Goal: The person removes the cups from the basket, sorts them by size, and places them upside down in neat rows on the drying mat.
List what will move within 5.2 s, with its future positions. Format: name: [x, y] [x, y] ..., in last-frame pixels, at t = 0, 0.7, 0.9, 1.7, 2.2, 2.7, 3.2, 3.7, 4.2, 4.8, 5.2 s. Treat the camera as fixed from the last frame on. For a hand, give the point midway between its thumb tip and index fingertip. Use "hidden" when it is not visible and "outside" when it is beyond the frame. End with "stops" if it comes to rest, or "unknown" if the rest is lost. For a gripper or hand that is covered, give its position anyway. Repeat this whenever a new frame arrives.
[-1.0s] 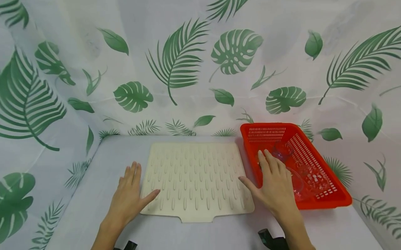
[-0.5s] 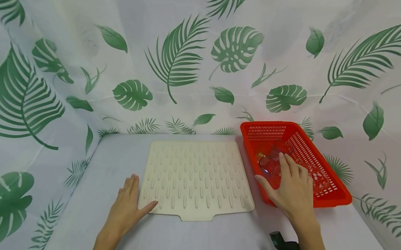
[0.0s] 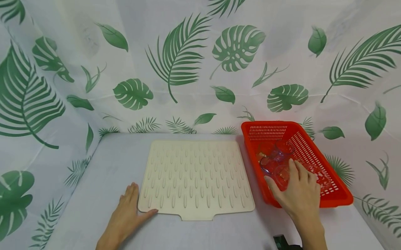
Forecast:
clear plastic cup: [279, 178] [279, 178] [278, 177] [279, 180] [282, 176] [273, 165] [250, 160] [231, 160] [222, 161] [216, 165] [209, 167]
right hand: [285, 170] [285, 171] [286, 172] [287, 176] [290, 171] [286, 159] [265, 154] [243, 156] [232, 160] [225, 165] [219, 166]

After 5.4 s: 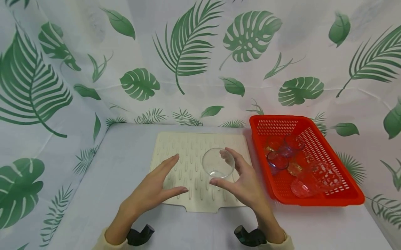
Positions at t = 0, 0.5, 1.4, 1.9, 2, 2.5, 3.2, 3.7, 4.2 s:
clear plastic cup: [217, 167] [211, 172] [204, 177] [201, 178] [199, 176] [194, 174] [201, 167] [204, 170] [201, 172]
left hand: [190, 171] [206, 171] [209, 174] [207, 175] [206, 174] [201, 171] [185, 165] [195, 174] [199, 180]
right hand: [224, 163] [218, 168] [211, 176] [206, 179] [204, 180] [200, 185] [224, 169] [231, 164] [219, 160]

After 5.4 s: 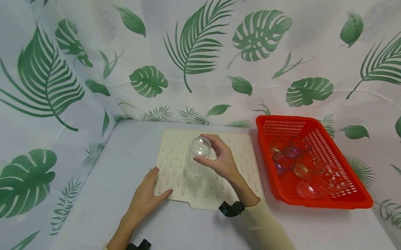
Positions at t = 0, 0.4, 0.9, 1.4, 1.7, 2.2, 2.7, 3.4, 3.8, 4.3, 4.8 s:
clear plastic cup: [197, 159] [193, 147] [185, 140] [179, 136] stops
right hand: [204, 147] [200, 137] [191, 131] [185, 126] [184, 126] [184, 124] [185, 127] [194, 120] [202, 125] [212, 135] [231, 143]

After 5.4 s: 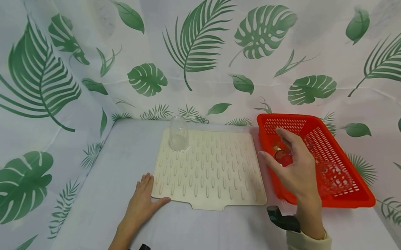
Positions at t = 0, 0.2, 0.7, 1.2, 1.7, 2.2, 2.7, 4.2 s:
pink translucent plastic cup: [326, 180] [326, 180] [326, 180] [326, 180] [326, 180] [326, 180] [321, 179] [329, 168]
right hand: [276, 142] [290, 143] [324, 146] [334, 157] [339, 164] [340, 169] [339, 172] [354, 163]

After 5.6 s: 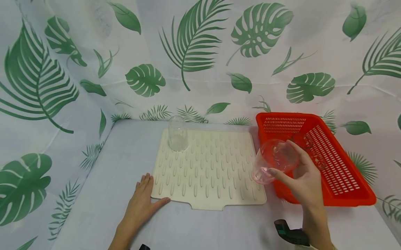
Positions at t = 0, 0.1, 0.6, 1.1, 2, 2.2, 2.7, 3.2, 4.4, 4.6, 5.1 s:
pink translucent plastic cup: [274, 162] [272, 162] [255, 165] [236, 172] [216, 182] [214, 183] [212, 184] [205, 179] [206, 176] [208, 177] [217, 183]
left hand: [168, 187] [168, 187] [174, 180] [202, 177] [218, 180] [218, 182] [218, 183] [212, 178] [193, 179] [195, 184] [200, 183]
right hand: [285, 155] [282, 155] [264, 160] [242, 167] [222, 179] [220, 180] [220, 182] [210, 188] [231, 175] [234, 171] [236, 172]

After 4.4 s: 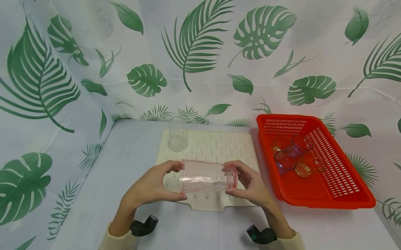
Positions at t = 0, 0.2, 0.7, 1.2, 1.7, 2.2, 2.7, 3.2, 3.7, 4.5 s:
pink translucent plastic cup: [207, 177] [209, 178] [218, 184] [222, 176] [218, 159] [213, 145] [210, 140] stops
left hand: [194, 180] [196, 185] [201, 184] [182, 178] [171, 187] [167, 188] stops
right hand: [232, 176] [235, 173] [237, 173] [233, 164] [227, 148] [222, 136] [218, 130] [217, 127] [217, 127] [222, 123]

